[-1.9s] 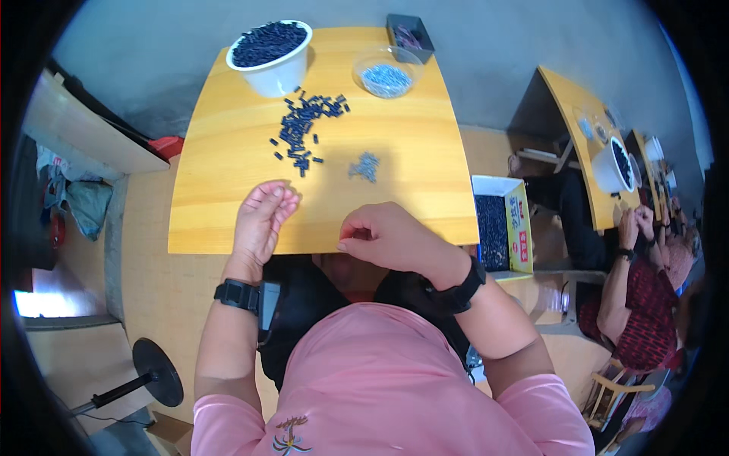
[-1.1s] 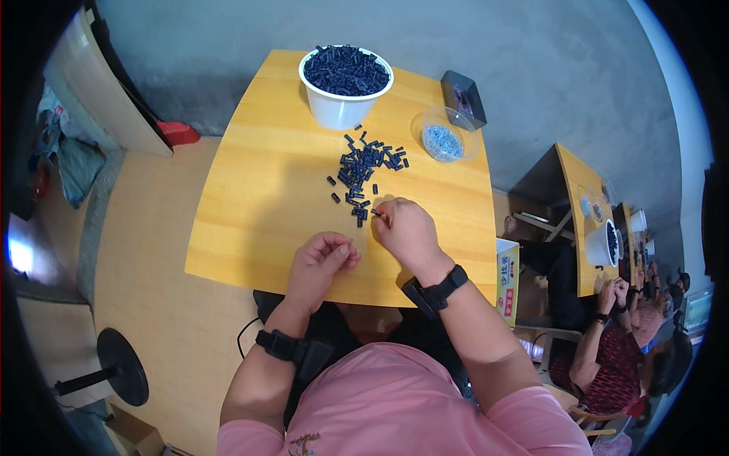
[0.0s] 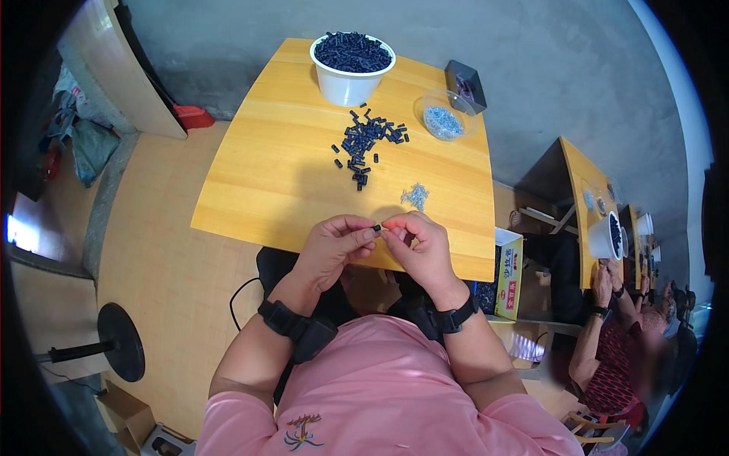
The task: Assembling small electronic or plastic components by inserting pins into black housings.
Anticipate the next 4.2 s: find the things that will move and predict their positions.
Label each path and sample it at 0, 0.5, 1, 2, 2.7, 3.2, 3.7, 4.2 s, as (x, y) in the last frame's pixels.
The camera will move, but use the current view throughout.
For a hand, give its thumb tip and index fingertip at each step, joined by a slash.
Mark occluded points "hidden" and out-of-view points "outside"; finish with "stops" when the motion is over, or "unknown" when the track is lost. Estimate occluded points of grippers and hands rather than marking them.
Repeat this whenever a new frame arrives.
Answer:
left hand: (367, 231)/(371, 223) (375, 235)/(380, 226) (374, 241)/(378, 239) (365, 228)/(369, 227) stops
right hand: (387, 234)/(389, 226) (396, 238)/(395, 230) (383, 251)/(383, 235) (426, 225)/(429, 219) (420, 202)/(421, 200) (414, 190)/(410, 188) (412, 192)/(407, 190) (405, 187)/(407, 185)

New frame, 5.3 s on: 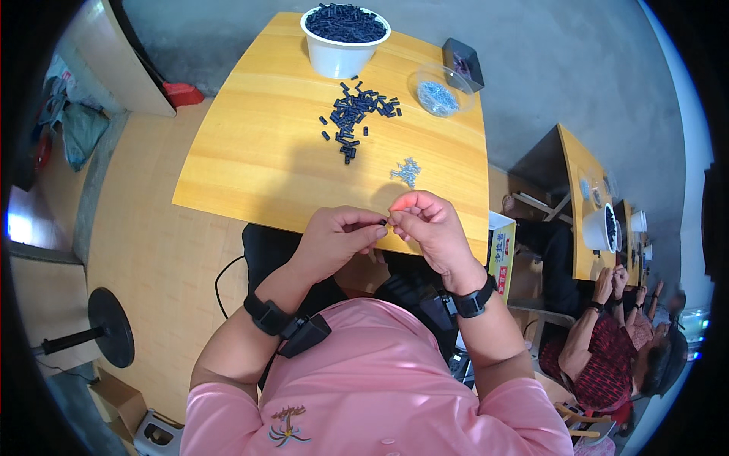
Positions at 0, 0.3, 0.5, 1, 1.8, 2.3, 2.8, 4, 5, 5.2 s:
black plastic housing: (383, 222) (384, 224) (384, 225) hidden hidden hidden (328, 185) stops
small metal pin: (388, 219) (388, 222) hidden hidden hidden hidden (331, 186) stops
left hand: (384, 231)/(385, 223) (384, 231)/(388, 226) (386, 233)/(389, 228) (379, 221)/(382, 219) (368, 214)/(371, 220) (325, 181)/(330, 184) (325, 189)/(330, 188) stops
right hand: (395, 218)/(392, 210) (392, 220)/(390, 215) (390, 222)/(388, 218) (383, 233)/(383, 216) (369, 225)/(371, 209) (366, 176)/(367, 168) (360, 135)/(361, 135) (356, 135)/(359, 135) (367, 134)/(367, 134) (365, 136)/(367, 136)

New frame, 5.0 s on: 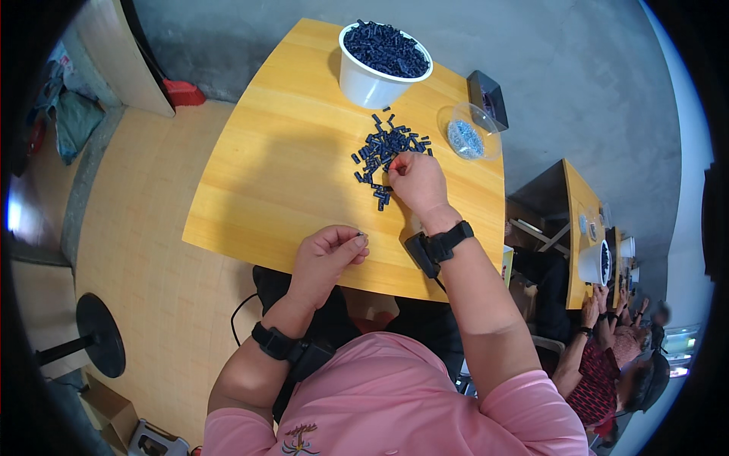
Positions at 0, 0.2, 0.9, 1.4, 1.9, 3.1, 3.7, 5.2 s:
black plastic housing: (361, 235) (361, 234) (370, 234) (401, 255) (421, 274) (426, 285) (421, 278) (415, 279)
small metal pin: (364, 235) (364, 235) (374, 234) (405, 254) (425, 273) (430, 283) (424, 276) hidden
black plastic housing: hidden (386, 169) (382, 251) (406, 259) (431, 268) (435, 282) (427, 277) (418, 277)
left hand: (359, 239)/(362, 237) (359, 238)/(362, 236) (371, 238)/(371, 236) (399, 260)/(403, 257) (418, 281)/(418, 272) (427, 295)/(426, 283) (421, 287)/(420, 279) (412, 283)/(416, 282)
right hand: (395, 172)/(395, 172) (393, 175)/(394, 174) (387, 258)/(392, 249) (404, 275)/(406, 267) (437, 272)/(436, 264) (441, 285)/(439, 278) (432, 277)/(429, 270) (422, 281)/(415, 270)

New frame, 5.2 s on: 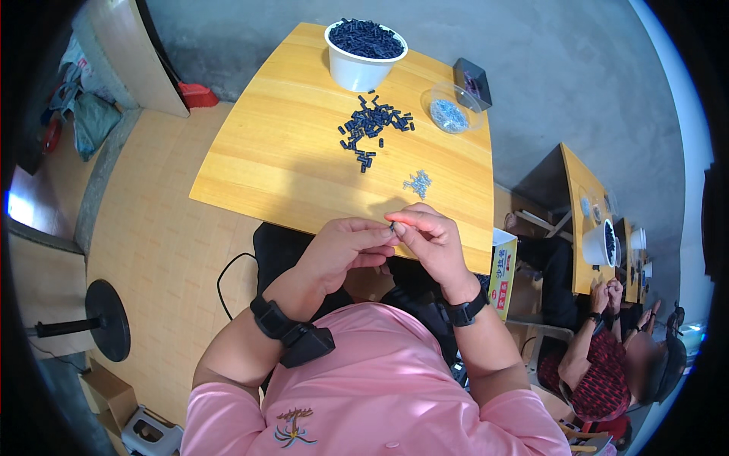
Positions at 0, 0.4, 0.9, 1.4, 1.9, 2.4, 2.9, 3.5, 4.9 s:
black plastic housing: (392, 227) (393, 229) (396, 234) (395, 235) (387, 236) (391, 247) hidden hidden hidden
black plastic housing: (394, 225) (395, 227) (399, 231) (398, 232) (388, 233) (391, 243) hidden hidden hidden
left hand: (388, 229)/(395, 232) (390, 234)/(394, 233) (396, 241)/(397, 233) (396, 241)/(395, 236) (385, 239)/(388, 243) (387, 249)/(394, 257) (376, 262)/(382, 269) (376, 256)/(383, 261) (376, 255)/(381, 256)
right hand: (399, 230)/(390, 217) (400, 232)/(395, 219) (405, 234)/(405, 225) (405, 235)/(405, 228) (388, 255)/(394, 231) (391, 262)/(398, 242) (380, 275)/(387, 260) (381, 267)/(393, 259) (383, 262)/(391, 251)

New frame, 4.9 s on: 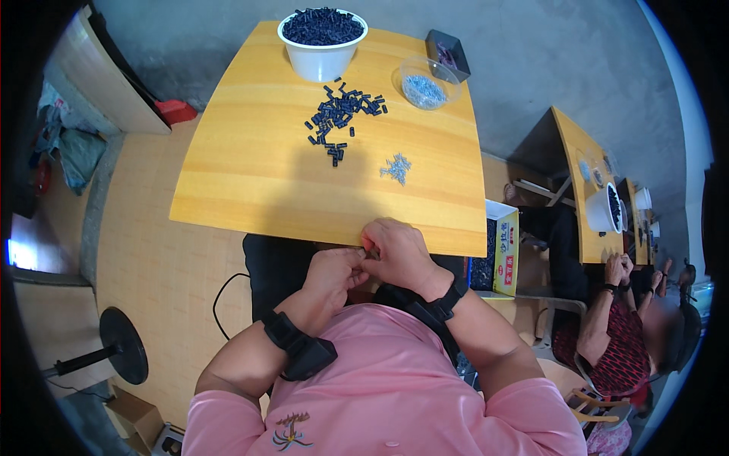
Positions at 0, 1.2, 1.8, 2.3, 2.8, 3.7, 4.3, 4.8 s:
black plastic housing: (352, 132) (352, 132) (352, 132) (352, 132) (355, 153) (364, 207) (375, 210) (374, 210)
left hand: (362, 250)/(368, 250) (342, 210)/(352, 213) (315, 172)/(323, 171) (319, 188)/(328, 183) (322, 189)/(332, 184) (352, 211)/(359, 205) (365, 212)/(374, 207) (368, 218)/(373, 212)
right hand: (368, 257)/(375, 245) (515, 226)/(522, 218) (419, 220)/(419, 215) (368, 138)/(373, 137) (361, 135)/(368, 134) (372, 213)/(372, 202) (385, 213)/(383, 203) (386, 215)/(383, 207)

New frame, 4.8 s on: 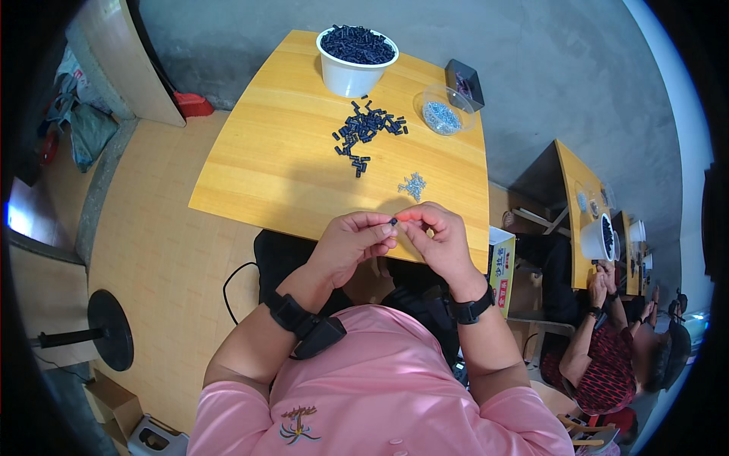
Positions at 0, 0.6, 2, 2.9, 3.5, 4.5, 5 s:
black plastic housing: (393, 221) (389, 231) (364, 201) (365, 202) (366, 202) (398, 224) (397, 225)
small metal pin: hidden hidden hidden (401, 196) hidden (404, 220) (400, 223)
left hand: (387, 227)/(392, 222) (383, 230)/(387, 229) (357, 203)/(361, 202) (360, 205)/(364, 203) (360, 205)/(364, 203) (396, 231)/(396, 222) (398, 231)/(398, 226)
right hand: (404, 226)/(402, 219) (394, 243)/(396, 226) (412, 193)/(411, 193) (413, 198)/(412, 195) (406, 201)/(406, 197) (412, 220)/(410, 215) (405, 221)/(405, 217)

